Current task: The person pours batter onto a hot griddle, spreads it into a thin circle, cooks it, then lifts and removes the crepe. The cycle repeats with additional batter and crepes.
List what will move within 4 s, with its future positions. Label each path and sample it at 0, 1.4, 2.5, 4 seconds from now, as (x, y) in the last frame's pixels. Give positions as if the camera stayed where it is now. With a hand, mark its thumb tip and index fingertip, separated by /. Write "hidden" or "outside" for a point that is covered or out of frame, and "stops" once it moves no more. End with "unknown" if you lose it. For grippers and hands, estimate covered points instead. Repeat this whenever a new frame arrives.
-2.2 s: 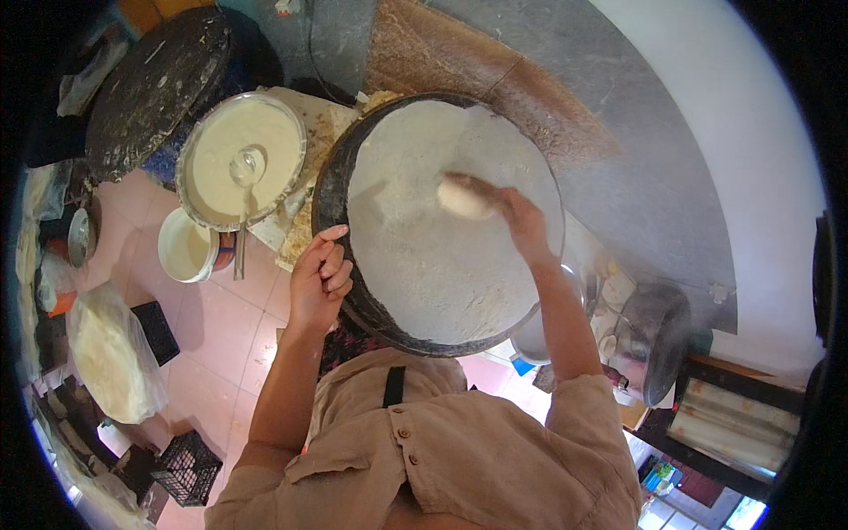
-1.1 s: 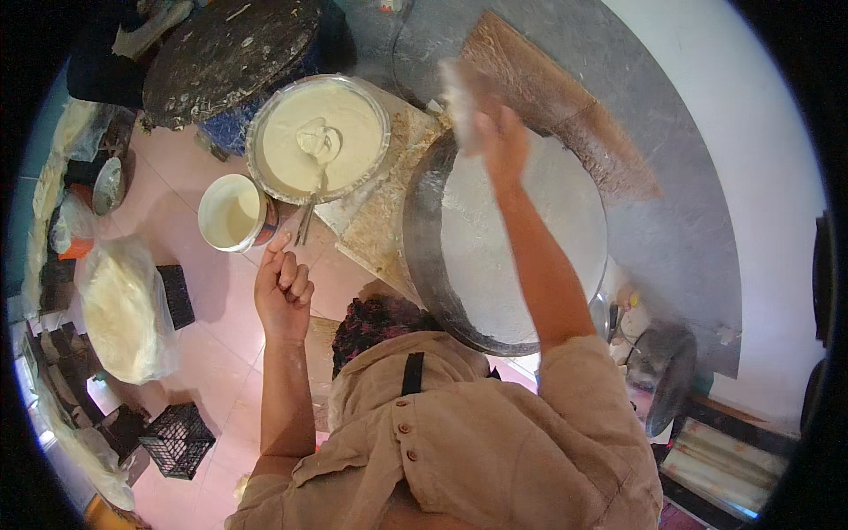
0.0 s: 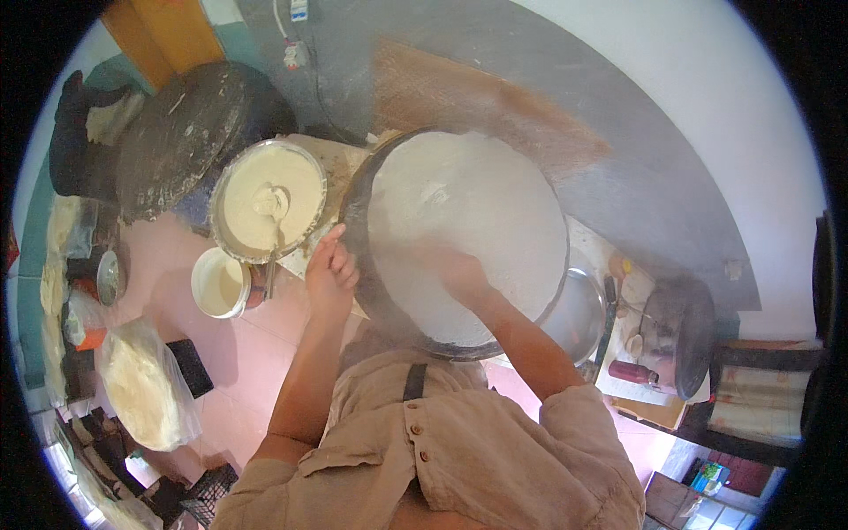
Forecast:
brown wooden batter spreader: (427, 256) (601, 314) (540, 306) (545, 312)
blue scraper: (555, 370) (555, 370) (555, 370) (532, 375)
left hand: (331, 240)/(340, 229) (491, 322)/(490, 321) (502, 345)/(509, 331) (515, 371)/(521, 361)
right hand: (435, 261)/(424, 244) (569, 319)/(576, 314) (518, 308)/(521, 306) (533, 384)/(533, 383)

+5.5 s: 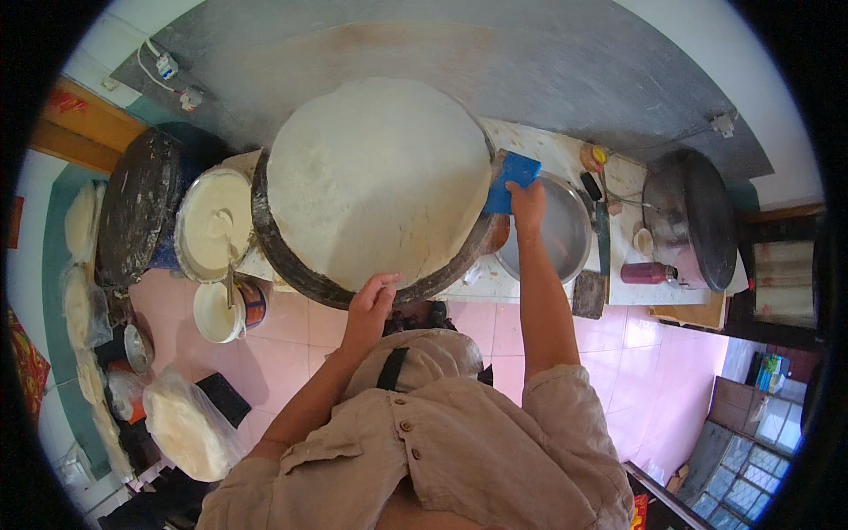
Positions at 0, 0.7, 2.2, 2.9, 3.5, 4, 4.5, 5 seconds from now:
blue scraper: (510, 182) (445, 73) (216, 187) (274, 338) (419, 275) (432, 294) (319, 336) (238, 397)
left hand: (390, 288)/(401, 276) (374, 274)/(381, 264) (331, 304)/(335, 290) (300, 343)/(300, 327) (266, 345)/(270, 326) (301, 335)/(309, 317) (280, 324)/(284, 300) (264, 325)/(261, 304)
right hand: (508, 184)/(521, 187) (450, 88)/(459, 76) (270, 171)/(250, 172) (351, 305)/(344, 314) (479, 250)/(484, 238) (473, 263)/(484, 252) (387, 282)/(405, 274) (340, 324)/(349, 305)

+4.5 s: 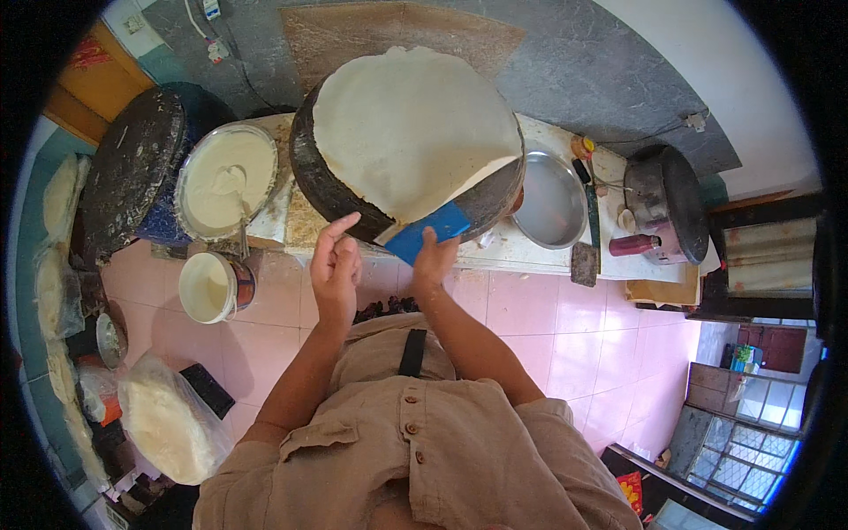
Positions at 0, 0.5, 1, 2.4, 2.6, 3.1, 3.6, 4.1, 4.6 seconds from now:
blue scraper: (425, 229) (382, 252) (408, 238) (355, 236) (340, 233) (330, 225) (371, 208) (492, 220) (554, 273)
left hand: (349, 241)/(353, 218) (317, 252)/(314, 230) (409, 262)/(407, 250) (332, 237)/(316, 224) (321, 238)/(309, 227) (312, 239)/(300, 229) (353, 233)/(337, 215) (464, 279)/(476, 255) (471, 294)/(474, 284)
right hand: (426, 229)/(440, 224) (390, 261)/(396, 244) (413, 282)/(412, 246) (432, 272)/(428, 262) (428, 272)/(424, 262) (424, 275)/(417, 264) (421, 275)/(418, 248) (485, 242)/(478, 237) (550, 280)/(550, 279)

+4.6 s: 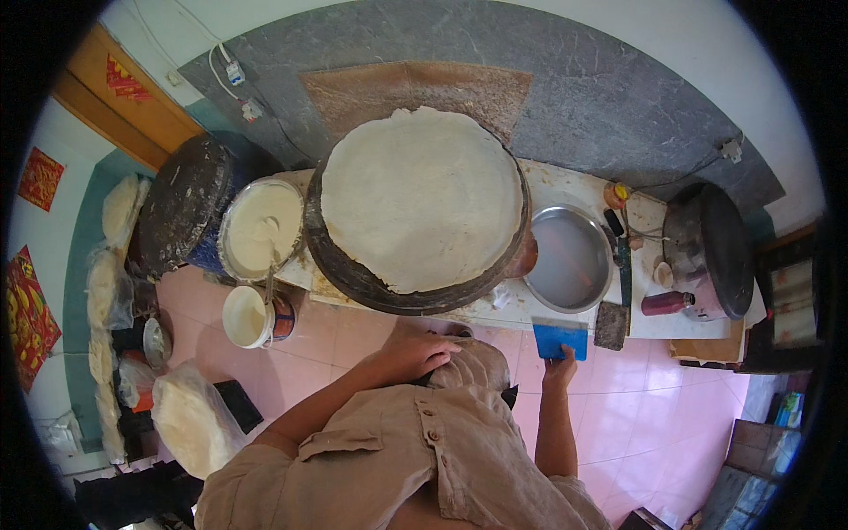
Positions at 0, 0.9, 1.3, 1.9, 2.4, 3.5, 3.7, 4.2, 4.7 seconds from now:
blue scraper: (560, 339) (542, 325) stops
left hand: (448, 360)/(458, 350) (442, 349)/(451, 338) (441, 350)/(446, 339) (438, 362)/(444, 351) (425, 344)/(430, 334) (434, 351)/(438, 341) (433, 349)/(437, 339) (430, 346)/(432, 337) (421, 351)/(420, 343)
right hand: (563, 345)/(564, 342) (538, 331)/(539, 333) (539, 329)/(544, 328) (540, 331)/(539, 330) (529, 341)/(523, 341) (509, 355)/(506, 354) (512, 348)/(508, 346) (520, 340)/(517, 347) (537, 331)/(529, 335)

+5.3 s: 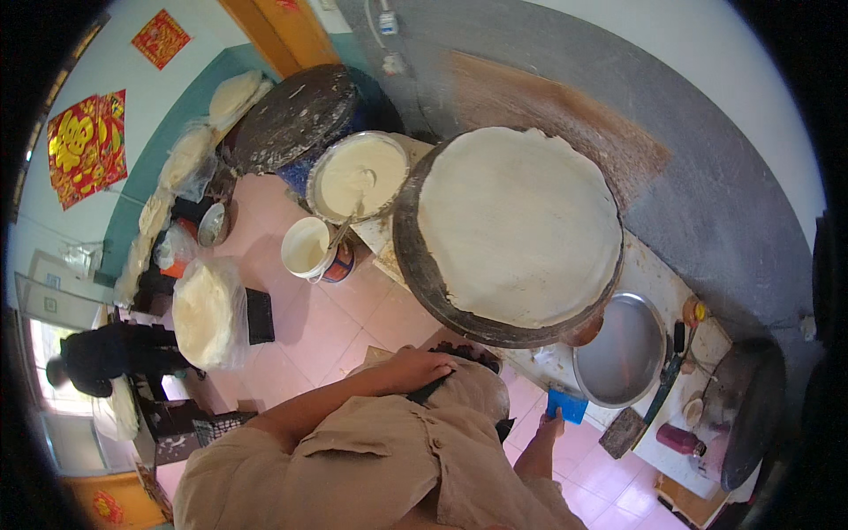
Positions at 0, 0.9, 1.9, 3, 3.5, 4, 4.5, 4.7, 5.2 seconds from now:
blue scraper: (567, 404) (566, 403) (538, 333) (546, 373) (547, 372) (549, 370) (553, 361) (557, 359) (577, 359)
large thin crepe: (519, 227) (519, 227) (519, 227) (532, 205) (538, 196) (553, 191) (561, 180) (563, 170) (569, 136)
left hand: (446, 372)/(453, 367) (464, 381)/(470, 377) (464, 344)/(483, 323) (510, 252)/(506, 244) (518, 219)/(515, 211) (530, 193)/(526, 186) (525, 156)/(523, 146) (526, 141)/(524, 131) (529, 86)/(524, 75)
right hand: (560, 406)/(558, 410) (572, 414)/(573, 403) (549, 332)/(555, 330) (548, 382)/(555, 375) (545, 382)/(549, 374) (546, 381)/(550, 374) (547, 374)/(552, 367) (550, 373)/(554, 365) (567, 371)/(572, 363)

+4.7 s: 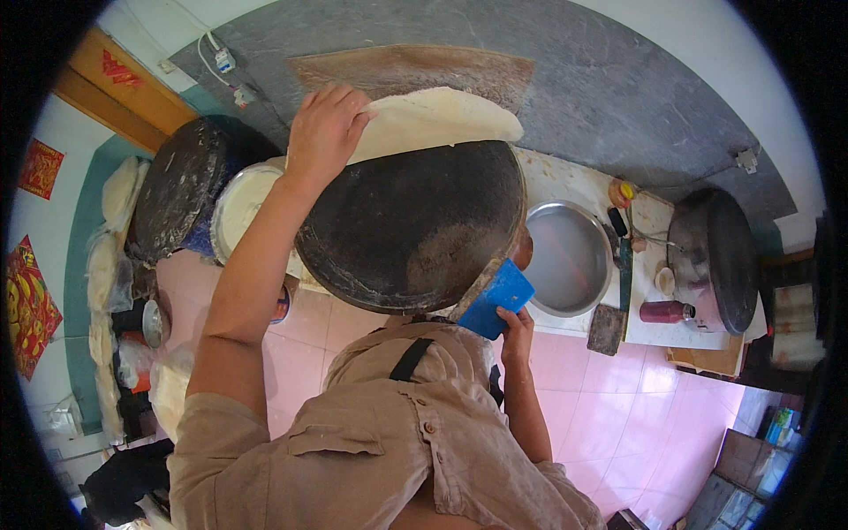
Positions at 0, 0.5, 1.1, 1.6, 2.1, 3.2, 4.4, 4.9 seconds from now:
blue scraper: (494, 297) (507, 290) (476, 199) (329, 214) (228, 480) (305, 503) (293, 436) (349, 273)
large thin crepe: (417, 123) (408, 90) (277, 158) (226, 377) (312, 519) outside outside outside
left hand: (368, 115)/(362, 106) (348, 63)/(339, 56) (130, 149)/(122, 152) (221, 477)/(215, 476) outside outside (388, 467)/(377, 469) (379, 419)/(371, 415)
right hand: (501, 310)/(502, 302) (516, 302)/(517, 293) (472, 206)/(469, 190) (325, 223)/(330, 205) (223, 483)/(216, 471) (300, 505)/(300, 501) (297, 437)/(285, 424) (377, 272)/(368, 259)

